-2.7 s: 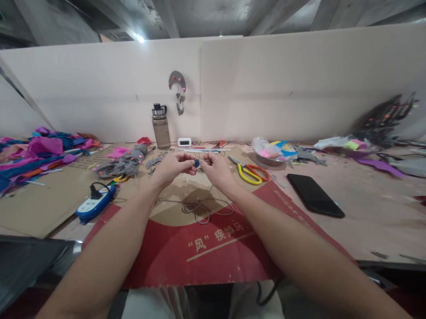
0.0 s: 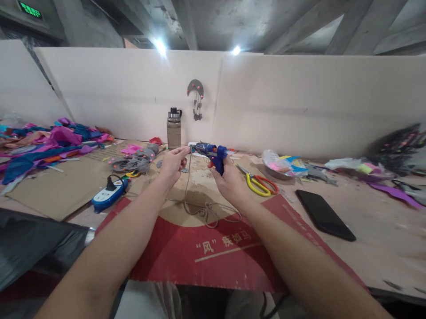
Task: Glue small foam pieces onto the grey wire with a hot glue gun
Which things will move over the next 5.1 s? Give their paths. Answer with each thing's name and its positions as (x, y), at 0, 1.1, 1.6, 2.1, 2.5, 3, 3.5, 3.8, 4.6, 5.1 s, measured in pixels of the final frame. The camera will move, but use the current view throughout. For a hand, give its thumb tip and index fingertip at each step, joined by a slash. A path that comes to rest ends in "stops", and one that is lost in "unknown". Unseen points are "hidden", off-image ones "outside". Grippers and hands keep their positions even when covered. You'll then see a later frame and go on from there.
blue hot glue gun: (214, 153) (213, 154) (212, 154) (221, 151) (223, 174) hidden hidden hidden hidden hidden
small blue foam piece: (192, 150) (192, 149) (193, 150) (190, 149) (195, 149) (208, 157) (210, 160) (210, 160) (212, 167) (209, 166)
left hand: (191, 148)/(190, 149) (193, 148)/(192, 149) (193, 148)/(192, 150) (190, 148)/(189, 149) (195, 149)/(195, 148) (206, 156)/(207, 155) (209, 160)/(210, 159) (210, 162)/(211, 162) (211, 168)/(215, 165) (207, 165)/(209, 166)
right hand: (214, 168)/(211, 162) (213, 168)/(212, 160) (212, 169)/(212, 162) (217, 166)/(219, 157) (229, 172)/(233, 171) (211, 160)/(214, 158) (215, 159)/(215, 161) (215, 159)/(215, 161) (215, 165)/(215, 165) (214, 165)/(213, 162)

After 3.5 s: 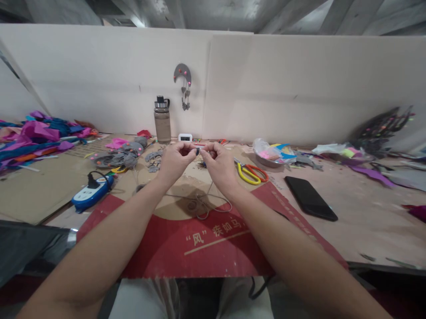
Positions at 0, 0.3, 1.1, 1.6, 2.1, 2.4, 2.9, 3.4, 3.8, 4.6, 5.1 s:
blue hot glue gun: hidden hidden hidden hidden hidden (223, 166) (213, 166) (216, 146) (205, 139) (200, 144) (200, 145)
small blue foam piece: (198, 152) (198, 152) (200, 159) (197, 158) (187, 148) (170, 136) (169, 136) (173, 139) (175, 140) stops
left hand: (197, 152)/(198, 151) (198, 153)/(199, 153) (199, 159)/(204, 156) (195, 157)/(197, 158) (186, 145)/(185, 147) (169, 136)/(167, 137) (168, 135)/(166, 136) (171, 138)/(171, 139) (174, 138)/(173, 140) (178, 138)/(178, 142) (178, 138)/(177, 141)
right hand: (202, 150)/(203, 153) (203, 150)/(204, 153) (204, 156)/(203, 157) (202, 157)/(201, 154) (202, 158)/(199, 162) (191, 170)/(186, 175) (217, 172)/(221, 171) (216, 159)/(215, 154) (204, 157)/(203, 147) (202, 159)/(200, 154) (202, 159)/(202, 153)

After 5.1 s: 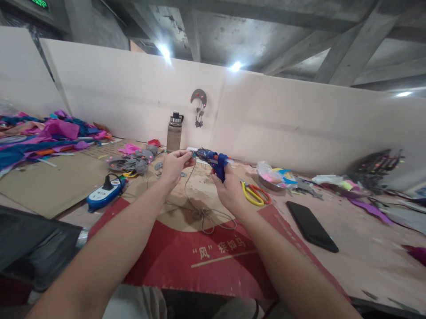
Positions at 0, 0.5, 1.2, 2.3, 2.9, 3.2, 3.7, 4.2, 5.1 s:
blue hot glue gun: (214, 160) (216, 160) (220, 181) hidden hidden hidden hidden hidden (234, 185)
small blue foam piece: (193, 154) (191, 152) (195, 153) (207, 162) (209, 165) (213, 168) (211, 174) (209, 175) (181, 149)
left hand: (194, 152)/(192, 154) (191, 151)/(189, 152) (192, 152)/(192, 153) (205, 161)/(205, 163) (209, 164)/(209, 164) (212, 168)/(213, 166) (211, 174)/(212, 175) (210, 174)/(210, 175) (179, 147)/(178, 147)
right hand: (214, 174)/(214, 168) (215, 174)/(215, 166) (226, 177)/(229, 177) (212, 164)/(214, 169) (214, 164)/(211, 163) (217, 166)/(218, 169) (214, 173)/(215, 175) (212, 174)/(210, 175) (199, 188)/(196, 195)

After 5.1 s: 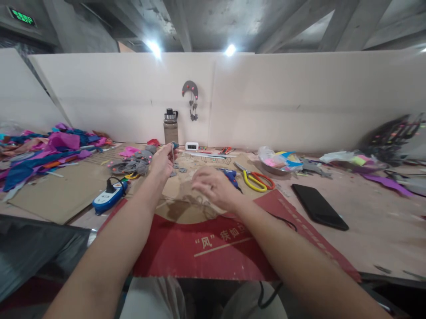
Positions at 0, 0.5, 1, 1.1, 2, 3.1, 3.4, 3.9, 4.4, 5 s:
blue hot glue gun: (229, 175) (221, 173) (214, 150) (212, 151) (206, 155) (206, 155) (206, 155) (205, 155) (219, 163) hidden
small blue foam piece: (176, 145) (182, 147) (184, 150) (185, 151) (188, 152) (188, 152) (187, 151) (185, 150) (188, 149) (206, 158)
left hand: (173, 144)/(172, 144) (179, 146)/(179, 146) (183, 149)/(182, 149) (184, 149)/(183, 149) (187, 151)/(186, 151) (187, 151)/(185, 152) (187, 150)/(184, 151) (184, 149)/(181, 150) (187, 148)/(186, 150) (203, 158)/(204, 157)
right hand: (193, 182)/(193, 189) (224, 179)/(227, 181) (213, 165)/(212, 154) (211, 166)/(209, 158) (207, 167)/(207, 161) (207, 168)/(207, 159) (207, 168)/(206, 160) (208, 169)/(206, 161) (221, 172)/(222, 173) (206, 160)/(212, 158)

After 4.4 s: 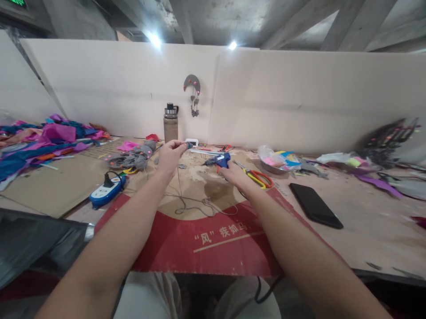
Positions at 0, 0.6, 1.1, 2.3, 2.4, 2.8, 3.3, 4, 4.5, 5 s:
small blue foam piece: (189, 144) (207, 154) (207, 156) (206, 155) (206, 156) (206, 155) (207, 155) (210, 162) (208, 161) (211, 164)
thin grey wire: (198, 203) (205, 199) stops
left hand: (188, 144)/(186, 145) (204, 154)/(205, 153) (208, 155)/(207, 153) (207, 154)/(207, 154) (206, 153)/(207, 155) (206, 152)/(206, 154) (207, 154)/(207, 155) (212, 159)/(211, 161) (209, 159)/(208, 161) (213, 163)/(214, 163)
right hand: (221, 169)/(221, 170) (207, 156)/(213, 154) (212, 155)/(211, 159) (210, 155)/(210, 162) (210, 156)/(209, 162) (211, 155)/(211, 163) (212, 155)/(213, 156) (212, 161)/(212, 163) (211, 160)/(211, 163) (214, 162)/(215, 164)

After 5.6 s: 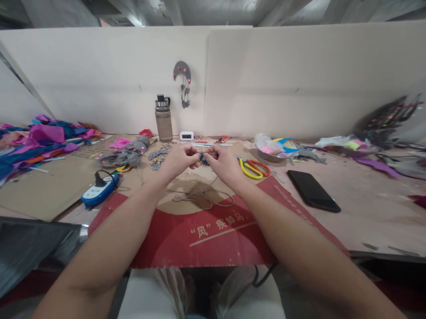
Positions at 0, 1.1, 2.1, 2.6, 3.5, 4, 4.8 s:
blue hot glue gun: hidden hidden (221, 165) (214, 162) (202, 142) stops
small blue foam piece: (201, 157) (201, 159) (159, 130) (174, 133) (178, 140) stops
thin grey wire: (199, 193) (199, 193) (183, 204) (192, 198) stops
left hand: (202, 157)/(203, 157) (202, 159)/(202, 160) (158, 129)/(159, 129) (174, 133)/(173, 136) (179, 139)/(176, 142) stops
right hand: (205, 154)/(205, 157) (206, 155)/(206, 157) (176, 188)/(178, 187) (218, 170)/(219, 169) (203, 157)/(201, 151) stops

